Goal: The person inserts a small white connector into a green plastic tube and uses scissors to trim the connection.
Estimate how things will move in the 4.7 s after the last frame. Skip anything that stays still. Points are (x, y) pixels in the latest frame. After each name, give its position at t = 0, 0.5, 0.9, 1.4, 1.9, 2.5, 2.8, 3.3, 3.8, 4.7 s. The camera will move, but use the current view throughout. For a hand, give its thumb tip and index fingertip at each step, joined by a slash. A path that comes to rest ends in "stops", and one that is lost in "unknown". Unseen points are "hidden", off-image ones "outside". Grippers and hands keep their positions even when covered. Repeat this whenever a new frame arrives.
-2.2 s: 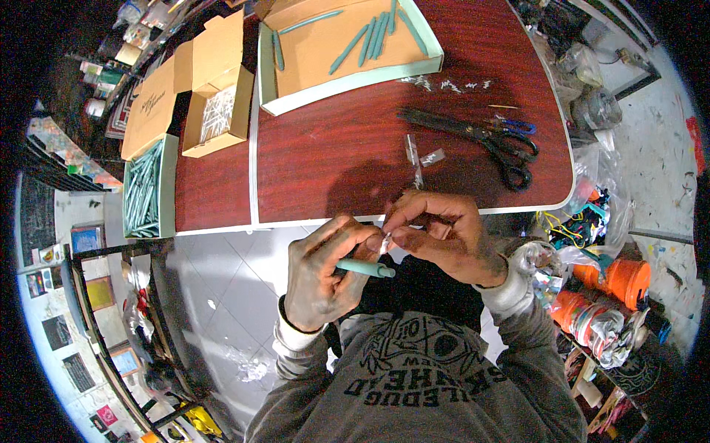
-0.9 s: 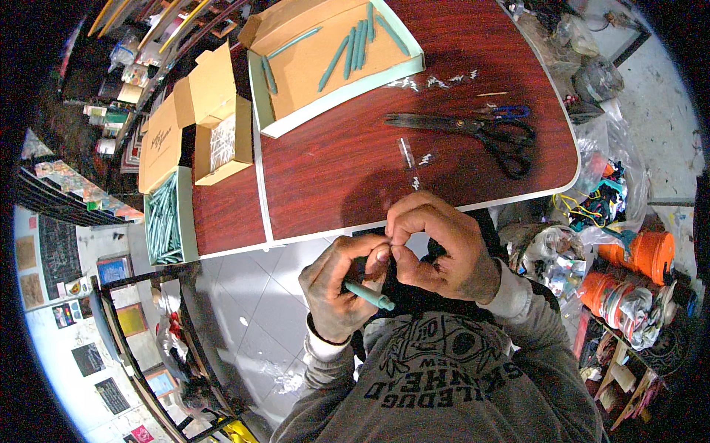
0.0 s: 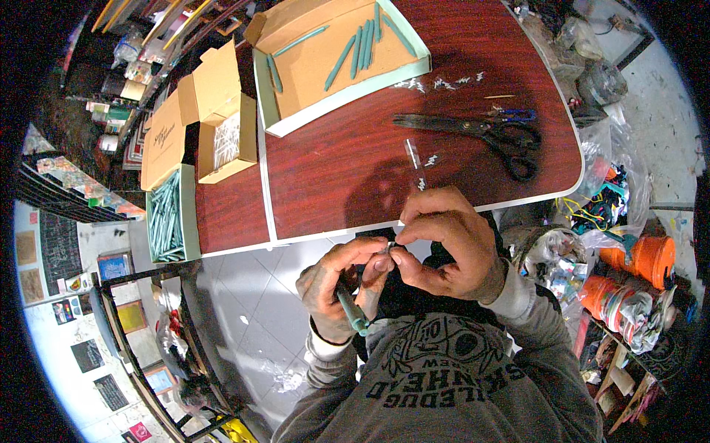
green plastic pen tube: (351, 308) (356, 312) (368, 319) (369, 322) (375, 323) (374, 322) (370, 321) (361, 321) (333, 259) (331, 195)
clear plastic strip with white piece: (389, 247) (387, 245) (390, 250) (391, 251) (392, 254) (395, 256) (394, 261) (391, 254) (385, 283) (367, 180)
left hand: (386, 257)/(371, 245) (386, 263)/(344, 225) (391, 266)/(335, 223) (387, 266)/(331, 226) (390, 270)/(342, 233) (389, 268)/(336, 236) (390, 265)/(337, 222) (384, 265)/(340, 220) (383, 274)/(367, 203) (334, 195)/(332, 174)
right hand: (395, 260)/(406, 238) (396, 253)/(410, 234) (402, 251)/(409, 238) (401, 251)/(412, 239) (400, 253)/(408, 239) (399, 264)/(410, 251) (398, 269)/(407, 255) (399, 269)/(402, 226) (391, 292)/(380, 274) (463, 109)/(463, 88)

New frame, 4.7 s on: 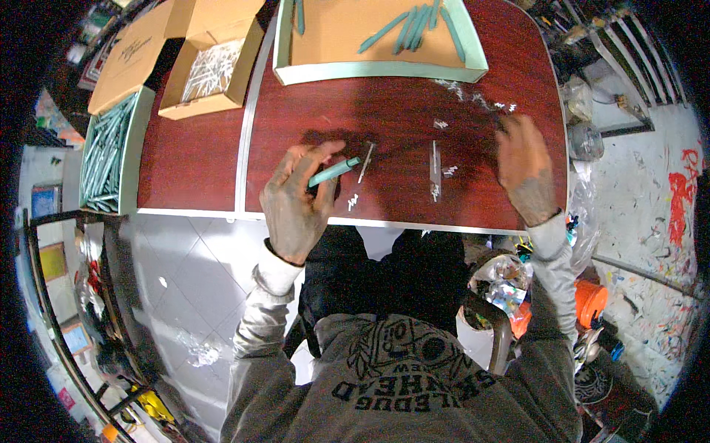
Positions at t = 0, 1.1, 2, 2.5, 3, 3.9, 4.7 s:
green plastic pen tube: (331, 173) (373, 249) (356, 228) (340, 129) (344, 133) (359, 144) (296, 208)
clear plastic strip with white piece: (366, 163) (366, 163) (366, 163) (361, 145) (364, 135) hidden (363, 188)
large black scissors: (501, 124) (352, 106) (524, 131) (528, 168) (532, 177) stops
left hand: (331, 173)/(340, 149) (355, 247)/(366, 223) (354, 234)/(355, 206) (363, 165)/(336, 129) (364, 146)/(351, 135) (358, 158)/(354, 136) (363, 195)/(357, 186)
right hand: (497, 134)/(505, 115) (346, 36)/(359, 62) (519, 105)/(507, 104) (500, 159)/(501, 141) (526, 150)/(526, 140) (381, 140)/(394, 128) (377, 199)/(391, 189)

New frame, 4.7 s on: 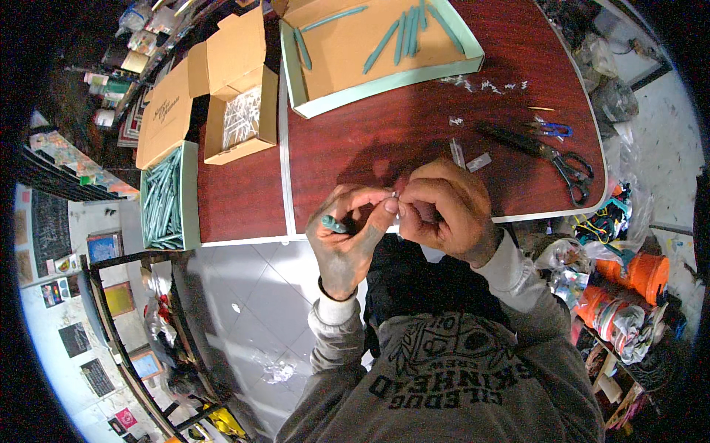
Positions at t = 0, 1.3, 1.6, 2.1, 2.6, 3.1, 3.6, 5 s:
green plastic pen tube: (334, 225) (346, 274) (347, 277) (344, 283) (334, 285) (331, 289) (312, 264) (319, 259)
clear plastic strip with white piece: (395, 197) (391, 197) (396, 206) (390, 212) (391, 213) (381, 210) (375, 214) (385, 215)
left hand: (391, 204)/(384, 196) (394, 231)/(382, 213) (400, 233)/(384, 215) (403, 236)/(389, 219) (395, 233)/(387, 220) (388, 228)/(377, 220) (372, 230)/(369, 223) (378, 223)/(374, 213)
right hand: (401, 205)/(408, 194) (415, 228)/(413, 210) (416, 228)/(414, 214) (415, 233)/(414, 214) (412, 230)/(414, 220) (410, 232)/(406, 217) (407, 225)/(403, 214) (403, 224)/(401, 213)

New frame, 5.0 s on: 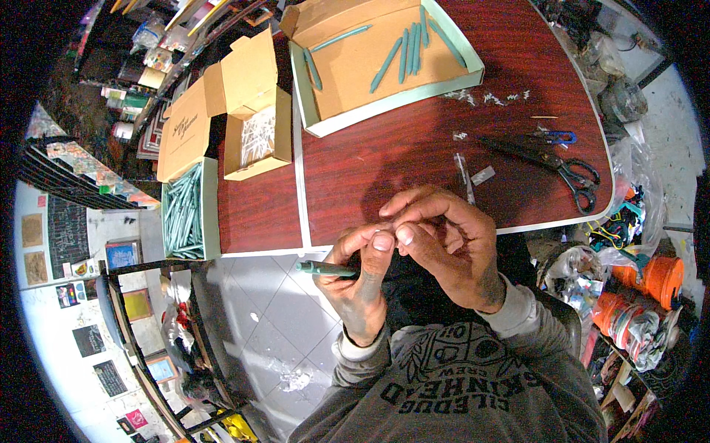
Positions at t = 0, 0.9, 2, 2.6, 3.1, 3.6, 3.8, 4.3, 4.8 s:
green plastic pen tube: (328, 269) (327, 276) (300, 259) (326, 263) (335, 256) (320, 256) (322, 254) (377, 198) (409, 209)
clear plastic strip with white piece: (388, 229) (380, 233) (367, 233) (355, 231) (418, 282) (390, 257) (386, 251) (462, 198) (406, 196)
left hand: (382, 236)/(379, 227) (377, 246)/(369, 237) (344, 242)/(346, 230) (378, 244)/(367, 235) (393, 269)/(389, 261) (395, 268)/(386, 244) (399, 274)/(386, 221) (383, 221)/(365, 184) (400, 220)/(406, 207)
right hand: (403, 238)/(401, 227) (397, 243)/(412, 232) (390, 247)/(403, 239) (391, 248)/(402, 241) (400, 256)/(386, 229) (401, 259)/(389, 250) (400, 263)/(389, 251) (454, 226)/(447, 213) (429, 202)/(421, 200)

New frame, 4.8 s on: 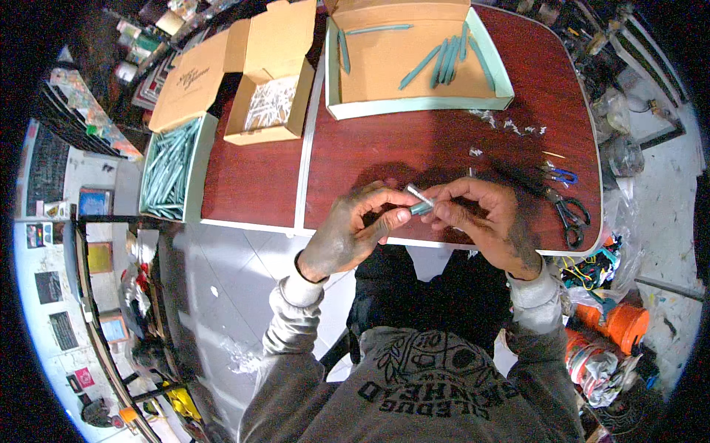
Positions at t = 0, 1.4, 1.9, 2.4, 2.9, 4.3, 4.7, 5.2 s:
green plastic pen tube: (415, 210) (391, 207) (375, 210) stops
clear plastic strip with white piece: (419, 196) (442, 182) (380, 208) (375, 211) stops
left hand: (406, 219)/(411, 207) (351, 220)/(348, 208) (352, 221)/(350, 209) (348, 220)/(352, 209) (350, 222)/(349, 213) (351, 219)/(352, 203) (348, 221)/(357, 210) (346, 224)/(357, 212)
right hand: (442, 207)/(432, 204) (455, 198)/(453, 187) (397, 206)/(402, 206) (390, 207)/(395, 207) (388, 207)/(394, 208) (387, 208)/(395, 212) stops

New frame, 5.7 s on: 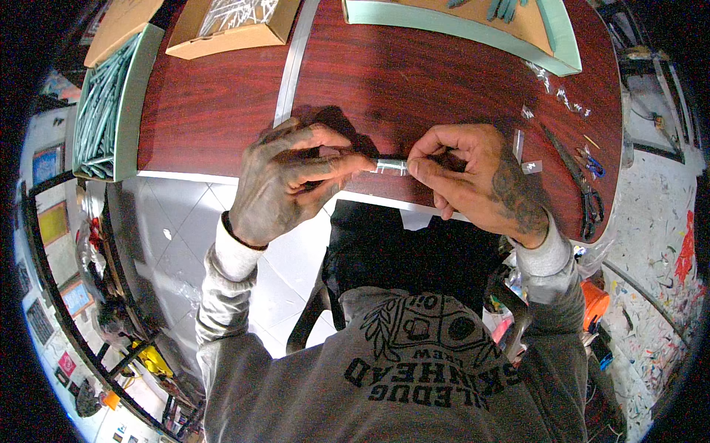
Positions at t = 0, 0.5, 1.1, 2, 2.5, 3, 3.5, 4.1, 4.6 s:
green plastic pen tube: (389, 164) (390, 162) (386, 160) (385, 157) (387, 153) (388, 166) (390, 166) (397, 151) (397, 151)
clear plastic strip with white piece: (392, 167) (392, 167) (388, 165) (392, 163) (413, 135) (398, 150) (389, 140) hidden hidden
left hand: (343, 178)/(364, 163) (340, 178)/(363, 164) (342, 174)/(357, 153) (342, 172)/(356, 151) (340, 173)/(359, 150) (347, 166)/(359, 146) (355, 166)/(363, 149) (316, 143)/(317, 121) (102, 132)/(92, 122)
right hand: (414, 164)/(420, 174) (416, 163)/(420, 161) (414, 167)/(420, 163) (416, 169)/(421, 165) (439, 144)/(440, 147) (425, 158)/(426, 152) (418, 149)/(417, 141) (440, 122)/(440, 112) (444, 121)/(443, 109)

